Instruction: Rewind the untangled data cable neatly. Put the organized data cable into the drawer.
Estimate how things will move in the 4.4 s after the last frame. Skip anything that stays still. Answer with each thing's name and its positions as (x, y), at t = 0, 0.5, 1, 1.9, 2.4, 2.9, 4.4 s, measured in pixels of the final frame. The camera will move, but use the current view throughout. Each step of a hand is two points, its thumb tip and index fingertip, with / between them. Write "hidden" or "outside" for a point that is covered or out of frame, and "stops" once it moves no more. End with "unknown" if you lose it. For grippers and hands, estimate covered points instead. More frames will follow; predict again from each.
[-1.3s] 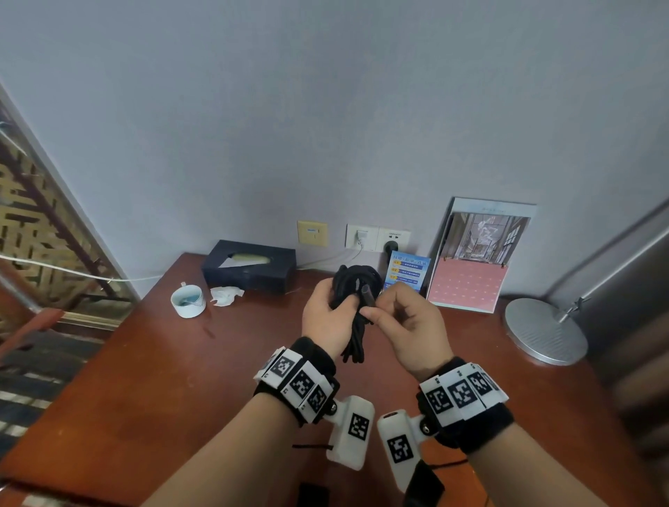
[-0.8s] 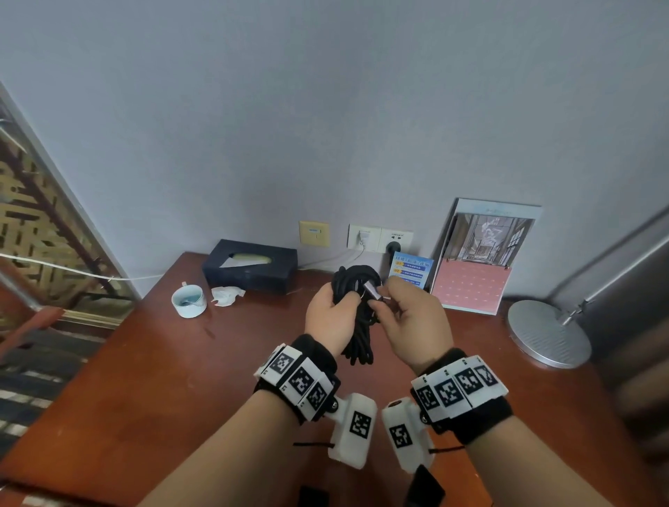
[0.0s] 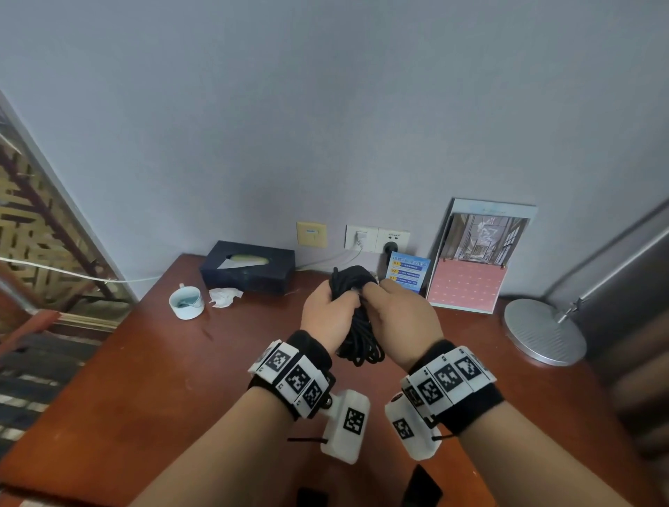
coiled black data cable: (356, 314) (350, 311) (361, 313) (358, 340) (351, 328) (304, 320) (152, 456)
left hand: (359, 300)/(363, 293) (343, 278)/(352, 286) (357, 295)/(363, 275) (367, 332)/(367, 298) (368, 320)/(346, 285) (320, 345)/(302, 304) (127, 488)/(162, 440)
right hand: (370, 311)/(367, 303) (359, 297)/(367, 277) (359, 292)/(364, 280) (354, 317)/(347, 297) (345, 298)/(338, 291) (302, 309)/(305, 285) (127, 483)/(167, 432)

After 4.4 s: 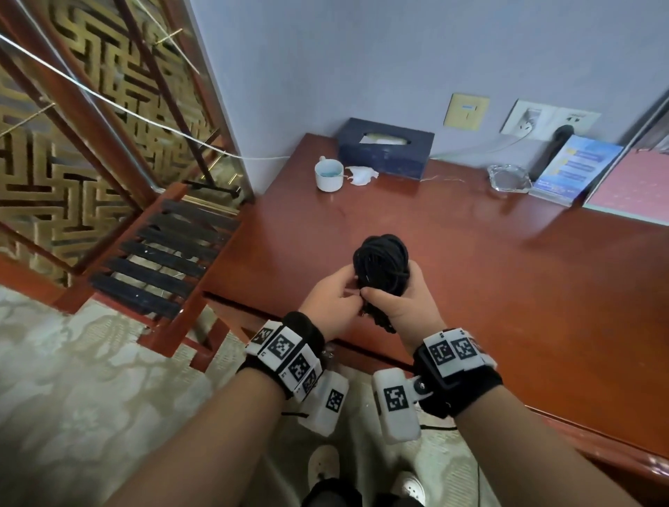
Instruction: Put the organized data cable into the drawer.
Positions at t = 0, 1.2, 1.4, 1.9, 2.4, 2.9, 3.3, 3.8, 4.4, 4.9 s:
coiled black data cable: (382, 275) (368, 321) (367, 327) (371, 352) (370, 386) (350, 403) (343, 410) (359, 397) (359, 397) hidden
red-brown wooden desk drawer: (350, 353) (350, 353) (350, 353) (328, 348) (318, 376) (299, 417) (297, 420) (301, 402) (325, 368) (333, 346)
left hand: (354, 298)/(376, 268) (338, 361)/(351, 326) (332, 372)/(348, 335) (330, 372)/(339, 342) (337, 389)/(326, 375) (324, 436)/(305, 432) (323, 439)/(304, 435) (330, 419)/(315, 410) (341, 381)/(340, 328) (348, 354)/(346, 327)
right hand: (360, 292)/(383, 261) (351, 329)/(372, 308) (350, 333)/(373, 313) (355, 356)/(380, 336) (356, 390)/(375, 367) (338, 418)/(369, 386) (347, 431)/(355, 391) (363, 387)/(373, 365) (364, 400)/(396, 343) (371, 369)/(395, 352)

